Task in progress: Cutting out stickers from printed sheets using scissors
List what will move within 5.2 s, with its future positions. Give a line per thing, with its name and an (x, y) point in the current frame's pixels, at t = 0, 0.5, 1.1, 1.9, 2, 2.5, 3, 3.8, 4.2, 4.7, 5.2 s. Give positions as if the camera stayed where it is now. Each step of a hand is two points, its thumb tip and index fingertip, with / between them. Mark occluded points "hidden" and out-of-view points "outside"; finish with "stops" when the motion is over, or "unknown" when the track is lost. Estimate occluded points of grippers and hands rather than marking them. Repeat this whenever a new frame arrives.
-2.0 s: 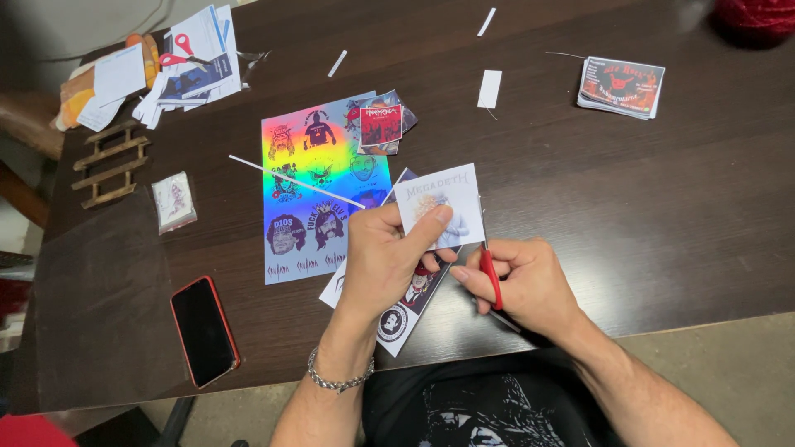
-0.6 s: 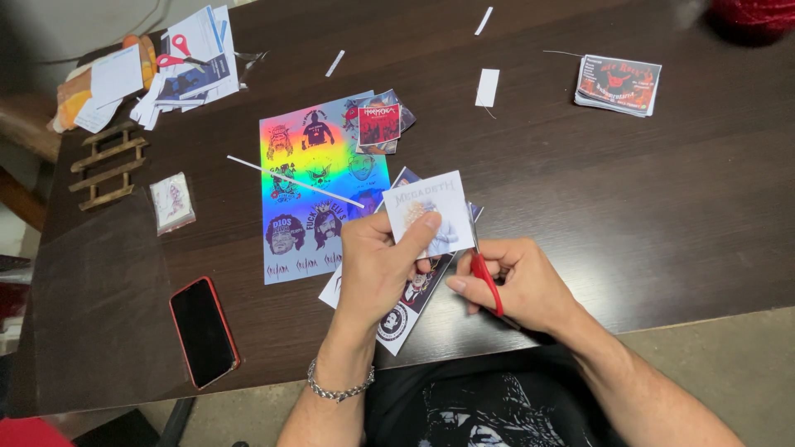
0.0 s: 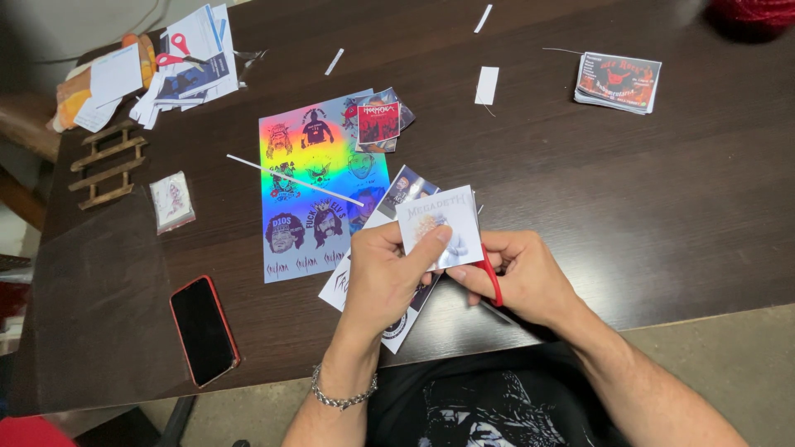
red-handled scissors: (487, 266) (486, 267) (485, 271) (496, 229) (517, 216) (530, 207) (531, 209) (576, 254) (535, 319) (735, 284) (526, 309)
white Megadeth sticker: (440, 228) (439, 230) (440, 235) (431, 233) (429, 227) (453, 204) (446, 220) (388, 131) stops
left hand: (446, 233)/(440, 254) (447, 236)/(441, 257) (434, 220)/(434, 234) (425, 219)/(428, 222) (421, 216)/(424, 218) (407, 211)/(420, 217) (430, 236)/(431, 246) (395, 204)/(392, 220) (517, 294)/(521, 297) (474, 226)/(508, 187) (355, 250)/(326, 237)
right hand: (447, 275)/(453, 276) (449, 276)/(453, 277) (450, 276)/(453, 278) (458, 257)/(461, 246) (488, 228)/(478, 218) (483, 222)/(500, 199) (486, 227)/(501, 205) (539, 278)/(546, 280) (536, 366)/(521, 343) (745, 323)/(675, 300) (579, 333)/(478, 338)

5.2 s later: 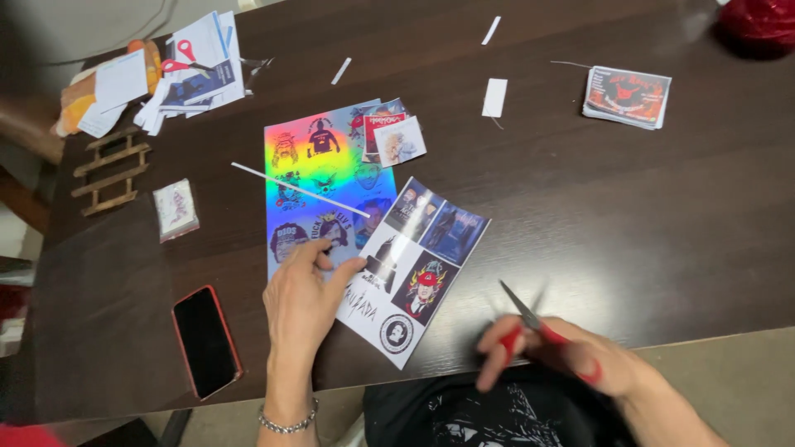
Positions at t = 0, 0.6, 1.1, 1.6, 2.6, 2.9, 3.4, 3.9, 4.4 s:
red-handled scissors: (537, 327) (602, 257) (532, 236) (536, 248) (567, 153) (567, 139) (761, 176) (464, 308) (463, 304)
white sheet of six printed stickers: (407, 269) (422, 243) (431, 221) (435, 258) (488, 271) (487, 262) (427, 215) (429, 199) (440, 207)
left hand: (361, 260)/(331, 246) (380, 264)/(382, 285) (391, 268)/(406, 278) (399, 249)/(394, 228) (429, 295)/(429, 249) (433, 306)/(416, 230) (394, 274)/(356, 195) (396, 265)/(352, 176) (404, 276)/(360, 185)
right hand: (593, 355)/(486, 354) (555, 270)/(551, 257) (486, 263)/(493, 242) (498, 284)/(503, 252) (527, 205)/(536, 171) (521, 187)/(532, 157) (723, 151)/(713, 139) (442, 347)/(445, 330) (440, 339)/(441, 327)

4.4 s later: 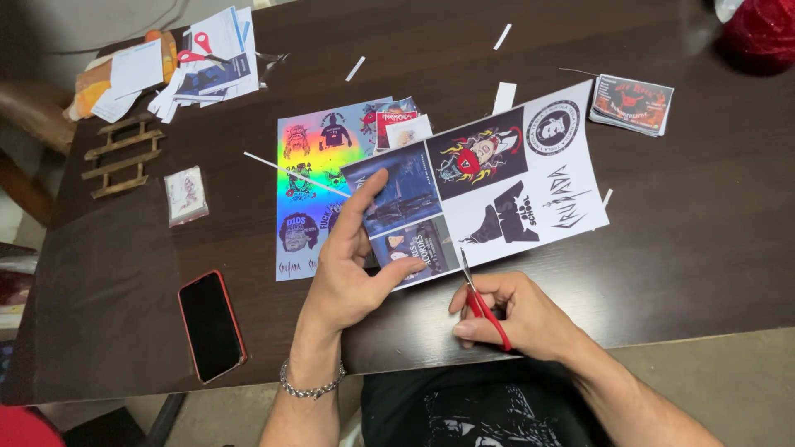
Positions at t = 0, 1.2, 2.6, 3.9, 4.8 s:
white sheet of six printed stickers: (476, 190) (475, 189) (491, 194) (503, 211) (508, 222)
left hand: (423, 265)/(385, 176) (420, 266)/(383, 179) (425, 271)/(382, 178) (432, 285)/(390, 186) (435, 296)/(399, 191)
right hand: (453, 330)/(453, 320) (452, 332)/(451, 319) (448, 329)/(463, 329) stops

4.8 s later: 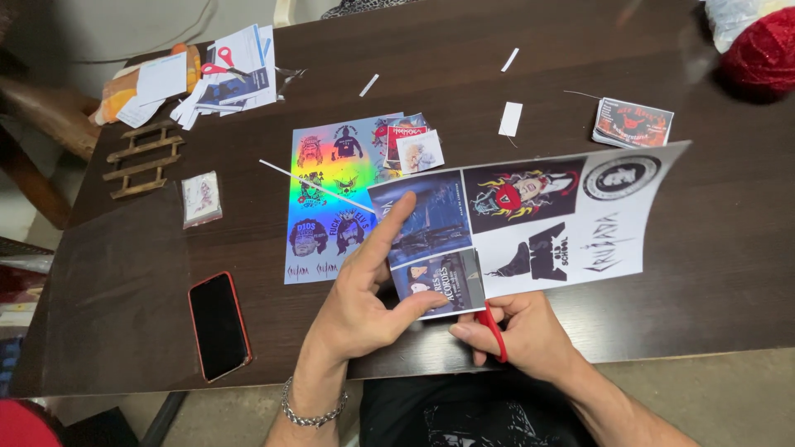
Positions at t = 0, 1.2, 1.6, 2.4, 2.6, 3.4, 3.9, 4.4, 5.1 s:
red-handled scissors: (488, 318) (491, 321) (501, 312) (530, 308) (533, 309) (514, 282) (496, 282) (498, 293) (511, 317)
white sheet of six printed stickers: (513, 231) (497, 232) (505, 242) (529, 250) (530, 247) (516, 224) (511, 234) (507, 244) (504, 247)
left hand: (441, 300)/(410, 198) (445, 298)/(416, 204) (447, 276)/(433, 211) (476, 290)/(468, 218) (478, 292)/(464, 213) (457, 241)/(463, 229) (405, 256)/(415, 262) (439, 252)/(508, 214) (444, 282)/(515, 217)
right hand: (454, 330)/(463, 341) (448, 319)/(446, 326) (503, 342)/(477, 350) (537, 336)/(491, 339) (551, 367)/(509, 355) (498, 325)/(485, 306) (478, 318)/(501, 298) (487, 325)/(500, 316) (476, 349)/(466, 334)

